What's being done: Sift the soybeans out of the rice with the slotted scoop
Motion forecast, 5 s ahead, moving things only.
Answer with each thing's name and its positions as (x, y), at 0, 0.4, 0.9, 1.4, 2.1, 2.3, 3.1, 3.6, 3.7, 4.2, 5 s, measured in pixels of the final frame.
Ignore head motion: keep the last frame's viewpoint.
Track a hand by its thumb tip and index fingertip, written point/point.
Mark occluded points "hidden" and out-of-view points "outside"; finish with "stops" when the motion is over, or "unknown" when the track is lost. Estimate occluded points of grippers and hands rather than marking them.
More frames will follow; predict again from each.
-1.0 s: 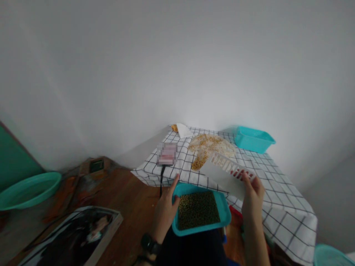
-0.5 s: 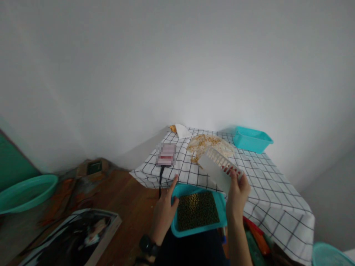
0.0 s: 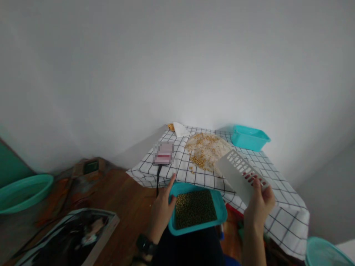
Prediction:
white slotted scoop: (242, 177) (253, 190) (239, 186) (232, 189) (240, 185) (233, 183) (237, 183) (239, 185) (239, 186) (235, 184) (233, 183)
right hand: (256, 180)/(254, 179) (272, 197)/(267, 194) (255, 191)/(248, 190) (252, 193)/(245, 191) (256, 191)/(250, 189) (249, 187)/(243, 187) (253, 189)/(247, 188) (255, 191)/(248, 190) (254, 190)/(248, 189) (252, 190)/(247, 189) (249, 189)/(243, 187)

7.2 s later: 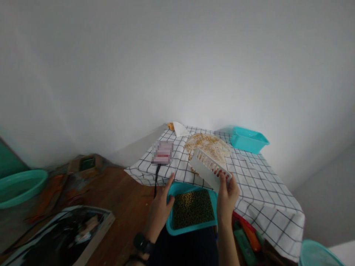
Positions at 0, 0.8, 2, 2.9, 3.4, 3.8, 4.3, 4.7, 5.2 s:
white slotted scoop: (210, 169) (205, 170) (217, 165) (213, 168) (214, 169) (212, 170) stops
right hand: (222, 174)/(218, 175) (217, 173)/(213, 173) (230, 169)/(226, 170) (227, 171)/(223, 171) (228, 173)/(224, 173) (225, 174)/(222, 174) (225, 177)/(222, 177) stops

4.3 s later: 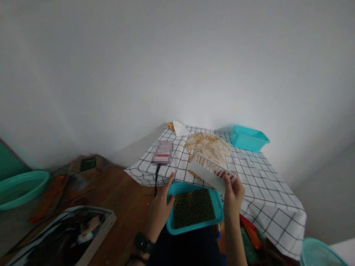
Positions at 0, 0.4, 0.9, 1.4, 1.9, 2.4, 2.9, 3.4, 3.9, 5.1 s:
white slotted scoop: (211, 171) (212, 173) (211, 172) (209, 171) (214, 179) (217, 174) (218, 176) (218, 178) (224, 186) (220, 168)
right hand: (226, 176)/(222, 176) (226, 177)/(223, 176) (225, 177)/(222, 177) (223, 174)/(220, 176) (229, 181)/(225, 183) (232, 177)/(228, 177) (233, 180)/(229, 181) (234, 181)/(230, 182) (240, 187)/(236, 186) (235, 170)/(231, 170)

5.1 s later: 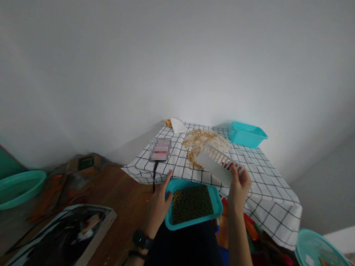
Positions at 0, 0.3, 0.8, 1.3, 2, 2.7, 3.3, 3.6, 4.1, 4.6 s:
white slotted scoop: (219, 164) (216, 166) (211, 166) (213, 176) (212, 154) (211, 143) (189, 137) (188, 139) (193, 141) (200, 144)
right hand: (233, 166)/(229, 167) (231, 168)/(227, 169) (226, 169)/(222, 169) (228, 175)/(225, 177) (224, 156)/(220, 160) (222, 143)/(219, 144) (200, 132)/(201, 131) (197, 129)/(197, 128) unknown

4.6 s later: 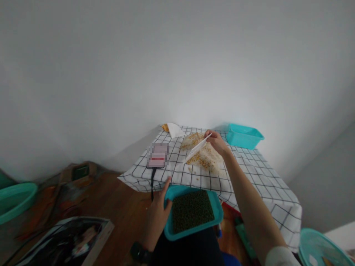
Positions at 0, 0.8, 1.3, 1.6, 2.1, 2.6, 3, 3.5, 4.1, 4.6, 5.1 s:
white slotted scoop: (197, 149) (269, 205) (236, 193) (221, 178) (240, 183) (236, 183) (235, 183) (234, 182) (232, 182) (230, 183) (223, 187)
left hand: (168, 198)/(168, 178) (174, 195)/(173, 176) (177, 194)/(177, 176) (175, 196)/(176, 177) stops
right hand: (207, 140)/(207, 138) (287, 219)/(295, 215) (253, 202)/(257, 194) (236, 182)/(233, 178) (255, 191)/(257, 188) (251, 191)/(250, 188) (250, 190)/(250, 187) (248, 190)/(247, 188) (246, 188)/(245, 187) (243, 189)/(240, 189) (238, 196)/(233, 197)

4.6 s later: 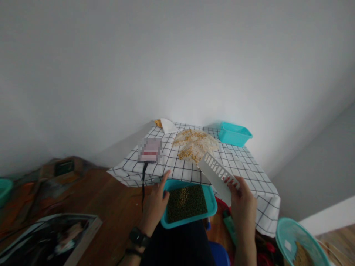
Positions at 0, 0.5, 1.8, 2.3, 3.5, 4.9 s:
white slotted scoop: (218, 177) (212, 180) (211, 153) (205, 142) (199, 148) (223, 173)
right hand: (229, 181)/(227, 182) (225, 188)/(220, 189) (224, 158)/(221, 155) (216, 144)/(214, 142) (213, 148)/(211, 148) (236, 176)/(235, 175)

